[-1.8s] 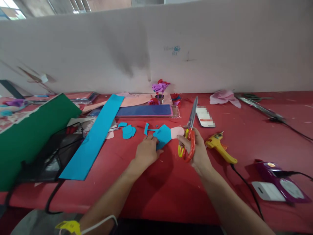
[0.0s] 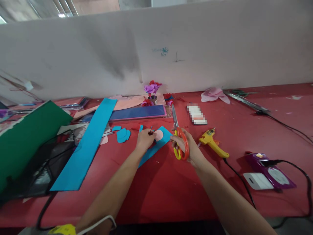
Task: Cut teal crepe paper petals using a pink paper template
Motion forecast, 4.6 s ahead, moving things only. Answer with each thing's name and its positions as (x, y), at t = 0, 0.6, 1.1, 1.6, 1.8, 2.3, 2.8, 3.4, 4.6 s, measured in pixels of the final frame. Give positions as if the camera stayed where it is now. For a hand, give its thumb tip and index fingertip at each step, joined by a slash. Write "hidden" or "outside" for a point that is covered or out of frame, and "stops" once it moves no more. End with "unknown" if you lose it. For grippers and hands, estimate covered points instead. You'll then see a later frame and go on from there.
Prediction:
scissors with red and yellow handles: (178, 133) (179, 131) (179, 132) (177, 132) (177, 132) (174, 132) (173, 133) (175, 131) (158, 155)
larger pink petal template: (158, 135) (157, 132) (158, 135) (159, 138) (159, 142) (156, 140) (157, 140) (158, 139) (133, 123)
ragged teal crepe paper strip: (157, 143) (157, 138) (163, 146) (162, 148) (162, 150) (159, 151) (159, 150) (160, 149) (142, 123)
left hand: (155, 135)/(155, 136) (157, 133)/(156, 134) (159, 136)/(154, 131) (157, 136)/(155, 132) (158, 137)/(155, 135) (154, 135)/(150, 138) (155, 135)/(152, 138) (162, 143)/(159, 135) (136, 122)/(132, 123)
right hand: (169, 135)/(173, 130) (171, 133)/(175, 128) (166, 137)/(174, 131) (165, 137)/(172, 130) (165, 138)/(171, 130) (163, 141)/(169, 131) (162, 139)/(169, 133) (165, 138)/(170, 131) (156, 148)/(153, 158)

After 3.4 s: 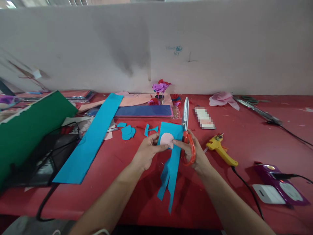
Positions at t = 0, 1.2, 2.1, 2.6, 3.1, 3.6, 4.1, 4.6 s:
scissors with red and yellow handles: (186, 134) (167, 157) (168, 151) (170, 151) (171, 150) stops
larger pink petal template: (167, 140) (141, 121) (147, 125) (146, 124) (145, 125) (150, 128) (151, 129) (146, 127)
ragged teal crepe paper strip: (172, 151) (151, 122) (155, 123) (155, 123) (155, 123) (160, 128) (161, 133) (161, 132)
left hand: (171, 145)/(167, 136) (145, 120)/(140, 121) (150, 123)/(147, 122) (150, 124)/(146, 123) (149, 124)/(145, 123) (154, 127)/(152, 125) (155, 128)/(154, 125) (151, 128)/(149, 124)
right hand: (175, 139)/(179, 133) (166, 150)/(161, 159) (165, 145)/(164, 153) (165, 147)/(162, 153) unknown

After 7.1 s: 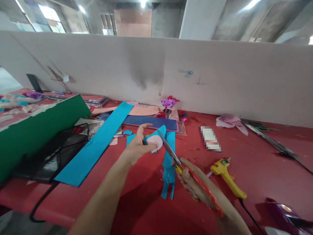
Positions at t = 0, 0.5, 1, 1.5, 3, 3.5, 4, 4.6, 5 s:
scissors with red and yellow handles: (181, 167) (181, 167) (181, 165) (190, 156) hidden hidden (177, 166) stops
larger pink petal template: (155, 143) (152, 141) (152, 137) (170, 162) (158, 141) (157, 141) stops
ragged teal crepe paper strip: (169, 155) (167, 155) (159, 167) stops
teal crepe paper petal: hidden hidden (150, 134) (172, 157) (157, 137) (156, 137) (154, 139) (157, 138) (156, 139)
left hand: (158, 146)/(152, 126) (155, 144)/(150, 124) (152, 141)/(149, 124) (173, 168)/(178, 143) (162, 140)/(160, 140) (160, 140)/(159, 139) (159, 141)/(158, 140) (156, 142)/(156, 139) (155, 144)/(155, 142)
right hand: (181, 166)/(173, 168) (180, 166)/(172, 169) (179, 163)/(173, 168) (175, 163)/(178, 152) unknown

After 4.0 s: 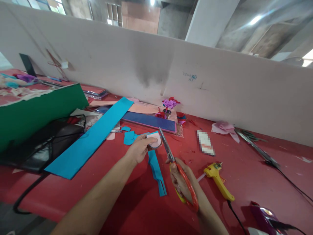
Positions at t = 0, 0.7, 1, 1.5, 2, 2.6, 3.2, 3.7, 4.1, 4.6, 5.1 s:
scissors with red and yellow handles: (175, 165) (178, 167) (176, 167) (176, 167) (186, 154) (197, 154) (190, 155) (181, 156) (180, 157) (189, 157) (191, 154)
larger pink petal template: (154, 140) (154, 138) (153, 139) (153, 139) (166, 150) (149, 188) stops
ragged teal crepe paper strip: (155, 164) (155, 164) (155, 164) (155, 164) (155, 164) (155, 164) (155, 164) (155, 164) (150, 152) (167, 152) (158, 140)
teal crepe paper petal: (154, 137) (158, 136) (157, 137) (156, 137) (169, 149) (173, 155) (168, 161) hidden hidden hidden hidden
left hand: (159, 140)/(158, 138) (156, 140)/(156, 138) (155, 142)/(155, 140) (154, 142)/(154, 139) (170, 154)/(168, 153) (166, 157)/(173, 152) (171, 160)/(173, 153) unknown
right hand: (172, 161)/(168, 164) (178, 164)/(169, 164) (175, 164)/(167, 165) (172, 166)/(168, 166) (177, 157)/(178, 150) (184, 155)/(189, 149) (177, 157)/(183, 150) (173, 158)/(177, 151) (171, 158)/(175, 151) (181, 155)/(182, 149) (184, 155)/(185, 149)

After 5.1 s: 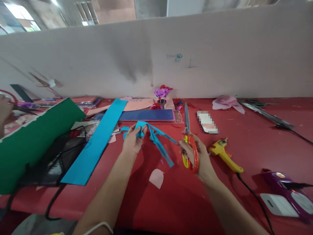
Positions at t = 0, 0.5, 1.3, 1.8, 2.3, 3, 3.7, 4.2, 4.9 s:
scissors with red and yellow handles: (189, 138) (177, 142) (165, 163) (172, 152) (176, 149) (181, 145) (182, 143) (185, 139) (184, 141)
smaller pink petal template: (112, 139) (112, 139) (112, 139) (112, 139) (112, 139) (113, 140) (160, 151) (168, 144) (167, 145)
ragged teal crepe paper strip: (153, 133) (166, 133) (166, 137) (163, 124) (167, 137) (171, 144) (174, 145) (179, 139) (177, 140)
left hand: (143, 128)/(139, 127) (161, 135)/(160, 133) (150, 130)/(147, 131) (150, 129)/(145, 131) (166, 139)/(161, 137) (109, 141)/(112, 138) (158, 149)/(157, 150) (167, 143)/(163, 142) (168, 147)/(162, 142)
right hand: (181, 141)/(183, 134) (170, 145)/(172, 139) (164, 153)/(159, 161) (170, 147)/(165, 152) unknown

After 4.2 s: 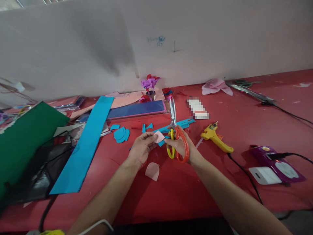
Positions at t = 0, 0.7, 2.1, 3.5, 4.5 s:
scissors with red and yellow handles: (175, 129) (175, 132) (170, 134) (168, 134) (172, 131)
smaller pink petal template: (159, 136) (158, 138) (158, 144) (156, 139) (158, 137)
ragged teal crepe paper strip: (169, 131) (167, 132) (169, 134) (163, 135) (165, 135)
right hand: (163, 138)/(169, 130) (163, 139)/(168, 130) (158, 146)/(164, 131) (158, 146)/(162, 132) (162, 140)/(165, 130)

